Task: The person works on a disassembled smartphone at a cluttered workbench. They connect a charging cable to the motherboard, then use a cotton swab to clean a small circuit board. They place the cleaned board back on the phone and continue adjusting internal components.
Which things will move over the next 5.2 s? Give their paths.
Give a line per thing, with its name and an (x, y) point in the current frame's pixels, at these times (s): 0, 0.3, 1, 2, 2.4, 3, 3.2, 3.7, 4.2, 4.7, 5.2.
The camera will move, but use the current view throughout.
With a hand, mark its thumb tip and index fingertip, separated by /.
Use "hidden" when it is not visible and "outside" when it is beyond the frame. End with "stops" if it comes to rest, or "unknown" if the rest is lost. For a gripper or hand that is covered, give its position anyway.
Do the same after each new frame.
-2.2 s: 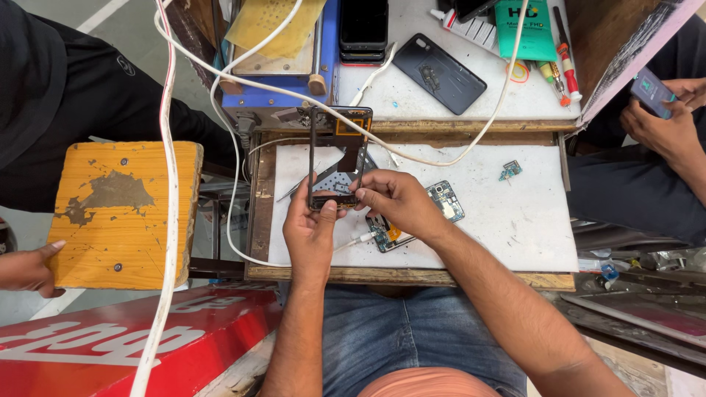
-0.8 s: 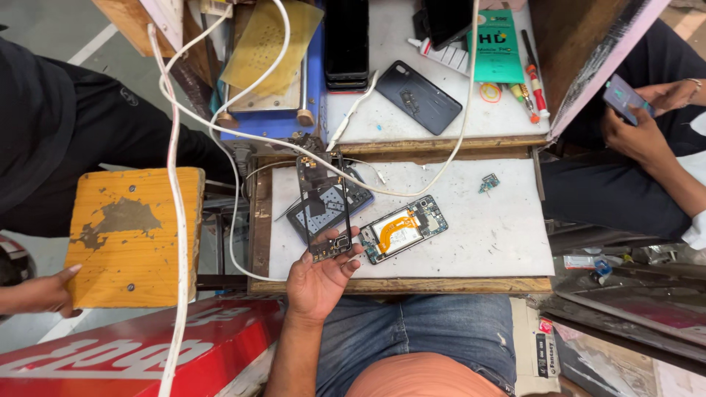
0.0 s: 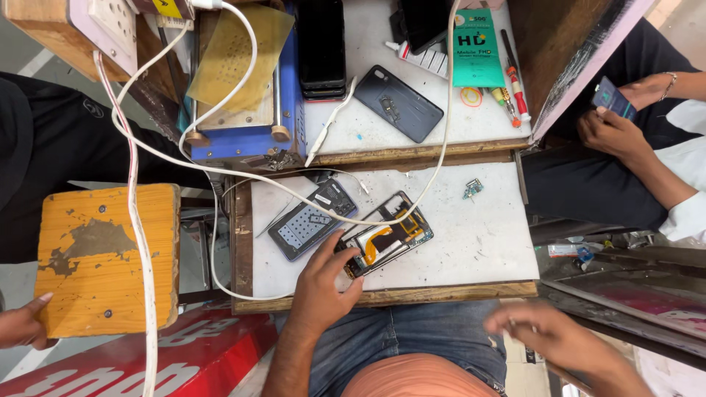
black phone midframe: (385, 235) (392, 238) (392, 242) (390, 238) (389, 240) (389, 239) (389, 239) (390, 240) (337, 224) (293, 216) (343, 230)
white charging cable: (214, 232) (214, 234) (214, 236) (213, 238) (213, 239) (213, 240) (217, 238) (219, 236) (209, 241) (211, 247) (207, 250)
left hand: (360, 279)/(354, 250) (369, 277)/(363, 231) (369, 283)/(367, 234) (349, 276)/(343, 259) (350, 269)/(346, 256) (347, 259)/(333, 241) (354, 255)/(342, 238) (380, 285)/(364, 239) (338, 269)/(331, 240) (276, 265)/(301, 250) (351, 276)/(332, 247)
right hand: (504, 323)/(485, 321) (453, 264)/(441, 251) (424, 249)/(420, 226) (367, 282)/(358, 249) (365, 281)/(355, 249) (367, 279)/(357, 249) (367, 281)/(363, 248) (401, 269)/(389, 243) (413, 260)/(407, 249) (338, 277)/(322, 252) (401, 248)/(396, 223)

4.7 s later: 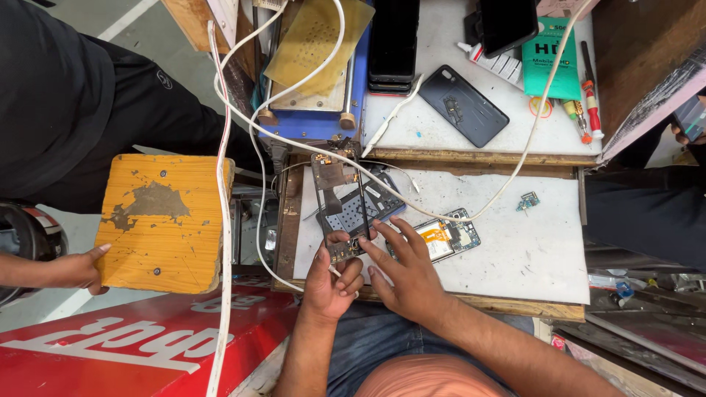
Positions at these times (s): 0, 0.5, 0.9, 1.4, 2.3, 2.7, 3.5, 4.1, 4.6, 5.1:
black phone midframe: (340, 204) (387, 225) (432, 242) (431, 244) (433, 243) (430, 243) (435, 247) (444, 251) (449, 245) (447, 230)
opened smartphone with orange flex cable: (437, 238) (437, 238) (437, 238) (437, 238) (437, 238) (437, 238) (437, 246) (448, 251) (452, 245) (450, 232)
left hand: (318, 250)/(343, 239) (389, 272)/(374, 240) (411, 280)/(401, 234) (411, 276)/(391, 235) (416, 281)/(398, 233) (412, 282)/(390, 231) (401, 252)/(403, 235) (432, 256)/(433, 237) (431, 249)/(441, 231) (434, 236)/(438, 220)
right hand: (376, 271)/(366, 243) (446, 251)/(445, 225) (484, 256)/(487, 232) (462, 265)/(465, 237) (467, 256)/(470, 234) (457, 259)/(465, 237) (445, 274)/(457, 231) (454, 260)/(444, 242) (455, 250)/(449, 235) (457, 238)/(450, 222)

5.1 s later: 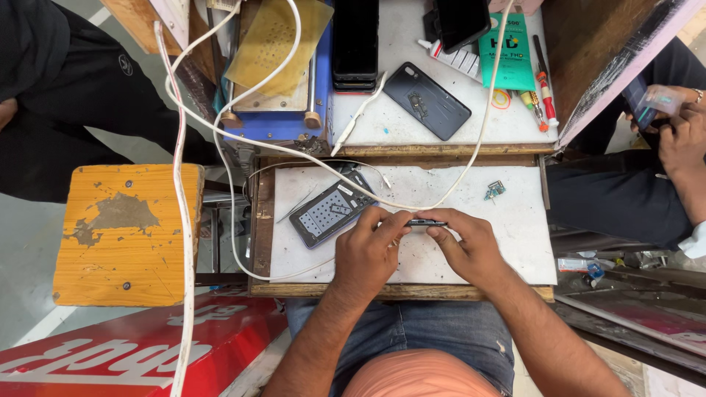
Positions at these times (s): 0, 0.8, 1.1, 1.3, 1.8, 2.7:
black phone midframe: (419, 223) (419, 217) (423, 215) (420, 216) (425, 258) (414, 238)
opened smartphone with orange flex cable: (419, 224) (418, 223) (421, 222) (419, 223) (425, 258) (415, 245)
left hand: (406, 229)/(408, 213) (408, 236)/(399, 209) (396, 227)/(392, 212) (399, 230)/(389, 213) (409, 280)/(416, 272) (406, 240)/(404, 229)
right hand: (429, 230)/(422, 215) (437, 223)/(432, 210) (439, 223)/(432, 209) (440, 227)/(434, 213) (467, 221)/(447, 205) (434, 240)/(424, 231)

